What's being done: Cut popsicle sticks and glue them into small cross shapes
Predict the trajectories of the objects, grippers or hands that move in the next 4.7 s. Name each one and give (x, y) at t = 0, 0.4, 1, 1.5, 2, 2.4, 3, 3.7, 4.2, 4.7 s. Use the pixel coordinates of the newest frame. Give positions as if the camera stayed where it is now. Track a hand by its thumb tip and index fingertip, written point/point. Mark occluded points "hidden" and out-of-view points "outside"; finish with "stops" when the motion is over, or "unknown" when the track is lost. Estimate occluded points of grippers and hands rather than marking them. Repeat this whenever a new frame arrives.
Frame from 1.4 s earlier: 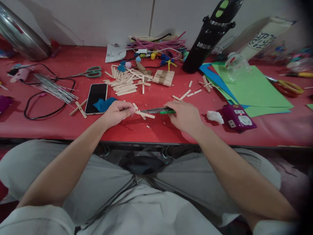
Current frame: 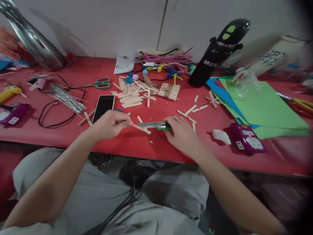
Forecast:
green utility knife: (160, 125) (157, 117) (160, 105) (166, 125) (182, 126) (164, 125) (174, 122) (168, 126) (165, 129) (163, 131)
wooden popsicle stick: (140, 129) (133, 124) (132, 118) (135, 121) (129, 118) (131, 121) (138, 119) (135, 124) stops
left hand: (130, 121)/(124, 129) (129, 119)/(124, 124) (131, 113)/(125, 119) (135, 108)/(129, 118) (128, 107)/(120, 114) (132, 111)/(123, 116) (137, 114)/(128, 120) (129, 129)/(125, 134) stops
right hand: (168, 127)/(165, 125) (158, 121)/(160, 116) (160, 106)/(158, 107) (148, 126)/(144, 121) (156, 116)/(150, 115) (144, 123)/(143, 122) (152, 116)/(151, 118) (148, 121)/(146, 122) (145, 124)/(144, 124) (144, 126)/(143, 128)

